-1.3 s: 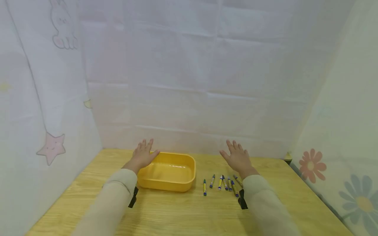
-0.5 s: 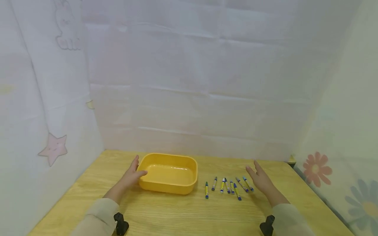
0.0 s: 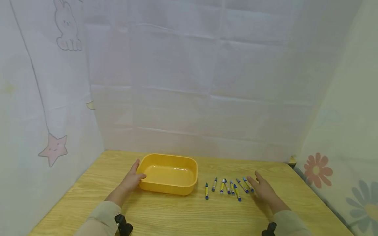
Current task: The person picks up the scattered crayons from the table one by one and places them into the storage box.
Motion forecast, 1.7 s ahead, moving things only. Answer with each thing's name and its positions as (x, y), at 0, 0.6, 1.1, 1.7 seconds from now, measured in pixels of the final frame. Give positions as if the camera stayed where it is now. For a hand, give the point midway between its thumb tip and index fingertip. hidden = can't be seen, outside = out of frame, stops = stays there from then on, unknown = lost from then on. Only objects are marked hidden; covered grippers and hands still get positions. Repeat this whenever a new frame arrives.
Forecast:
right hand: (256, 175) (254, 182) (254, 189) (258, 186)

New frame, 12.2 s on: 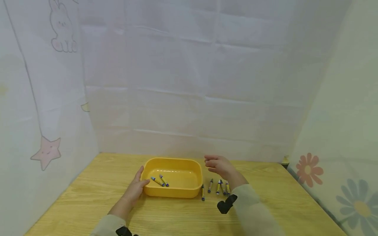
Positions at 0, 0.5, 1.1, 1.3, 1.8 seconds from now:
blue crayon with yellow wrapper: (228, 188) (228, 188) (228, 188) (228, 188) (236, 193)
right hand: (209, 161) (231, 171) (238, 185) (237, 188) (237, 192)

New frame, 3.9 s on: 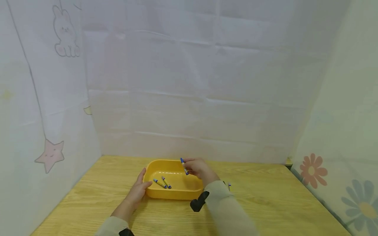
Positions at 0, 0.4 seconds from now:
blue crayon with yellow wrapper: (184, 166) (177, 171)
right hand: (186, 165) (179, 170)

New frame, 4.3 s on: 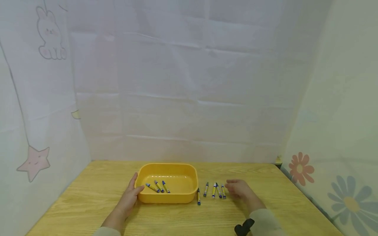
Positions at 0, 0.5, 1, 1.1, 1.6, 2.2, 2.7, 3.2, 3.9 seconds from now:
pale-tipped crayon with yellow wrapper: (223, 191) (223, 191) (226, 191) (226, 191) (227, 191) (229, 180) (209, 167) (185, 165) (172, 179)
right hand: (230, 184) (229, 189) (229, 191) (229, 191) (230, 192) (232, 178) (212, 165) (188, 165) (174, 178)

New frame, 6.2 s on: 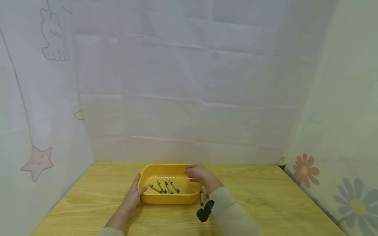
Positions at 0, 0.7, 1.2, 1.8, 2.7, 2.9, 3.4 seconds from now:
dark-tipped crayon with yellow wrapper: hidden (221, 192) (221, 192) (221, 192) (221, 191) (222, 190) (224, 185)
right hand: (188, 171) (214, 167) (226, 176) (226, 188) (227, 194) (227, 194) (229, 188)

